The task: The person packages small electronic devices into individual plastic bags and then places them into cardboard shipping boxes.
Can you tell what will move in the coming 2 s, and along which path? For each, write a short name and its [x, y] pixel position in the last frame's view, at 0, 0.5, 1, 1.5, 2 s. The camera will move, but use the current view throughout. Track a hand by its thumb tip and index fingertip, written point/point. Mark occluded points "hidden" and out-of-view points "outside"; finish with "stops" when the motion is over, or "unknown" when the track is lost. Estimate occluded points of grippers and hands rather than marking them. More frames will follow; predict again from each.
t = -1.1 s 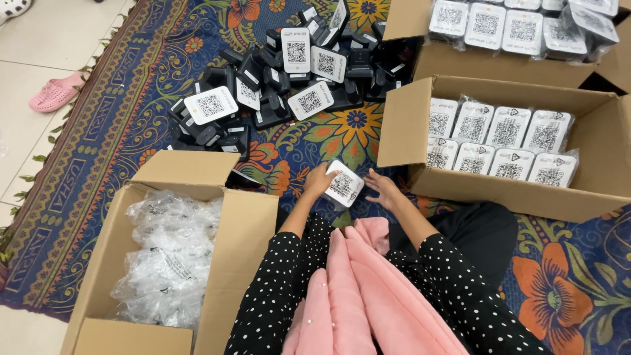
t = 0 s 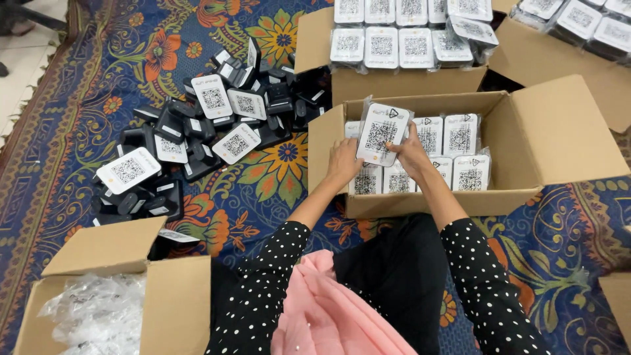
white QR-code device in a clear plastic bag: [383, 134] [359, 140] [357, 142] [372, 139] [372, 139]
left hand: [364, 159]/[357, 146] [343, 159]/[351, 138] [342, 163]/[350, 144] [305, 162]/[306, 145] [145, 267]/[131, 256]
right hand: [388, 145]/[403, 120] [367, 149]/[373, 122] [360, 155]/[375, 134] [335, 135]/[344, 113] [165, 267]/[156, 261]

